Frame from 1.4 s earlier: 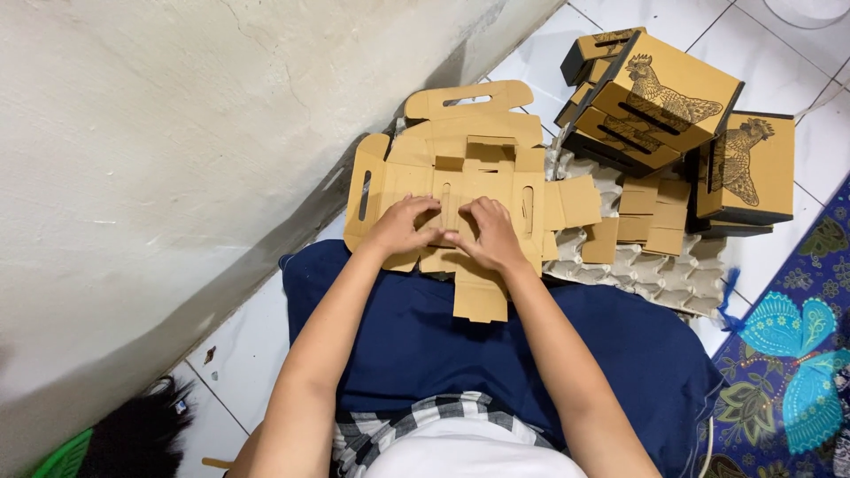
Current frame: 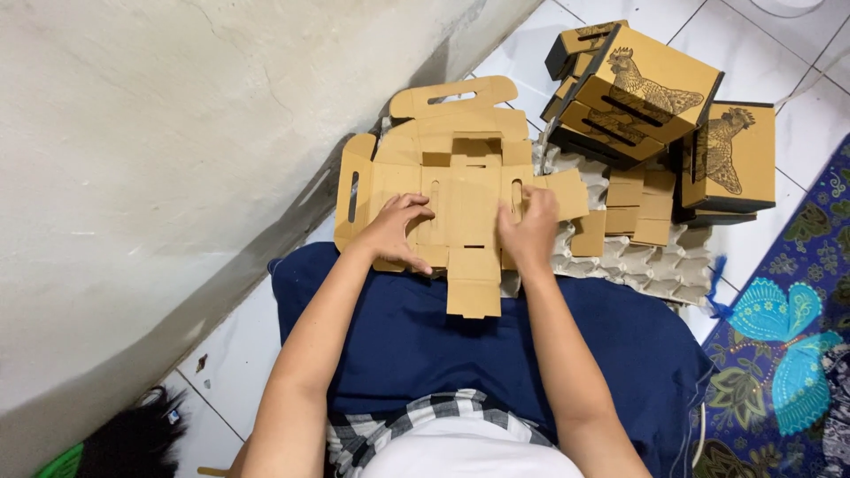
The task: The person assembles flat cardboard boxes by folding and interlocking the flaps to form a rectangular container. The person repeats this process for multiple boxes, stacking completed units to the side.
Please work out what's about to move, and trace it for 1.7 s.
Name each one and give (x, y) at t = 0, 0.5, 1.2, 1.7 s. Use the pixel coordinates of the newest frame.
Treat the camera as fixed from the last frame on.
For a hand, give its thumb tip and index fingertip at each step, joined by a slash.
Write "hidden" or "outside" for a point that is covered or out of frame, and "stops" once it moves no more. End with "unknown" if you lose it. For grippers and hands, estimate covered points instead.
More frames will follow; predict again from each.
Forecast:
flat die-cut cardboard box blank: (465, 216) (470, 209) (506, 202) (498, 204)
left hand: (426, 274)/(431, 219) (427, 244)/(427, 242) (465, 277)/(469, 218) (464, 213)/(465, 208)
right hand: (503, 205)/(519, 191) (524, 185)/(539, 173) (546, 185)/(556, 166) (478, 217)/(484, 212)

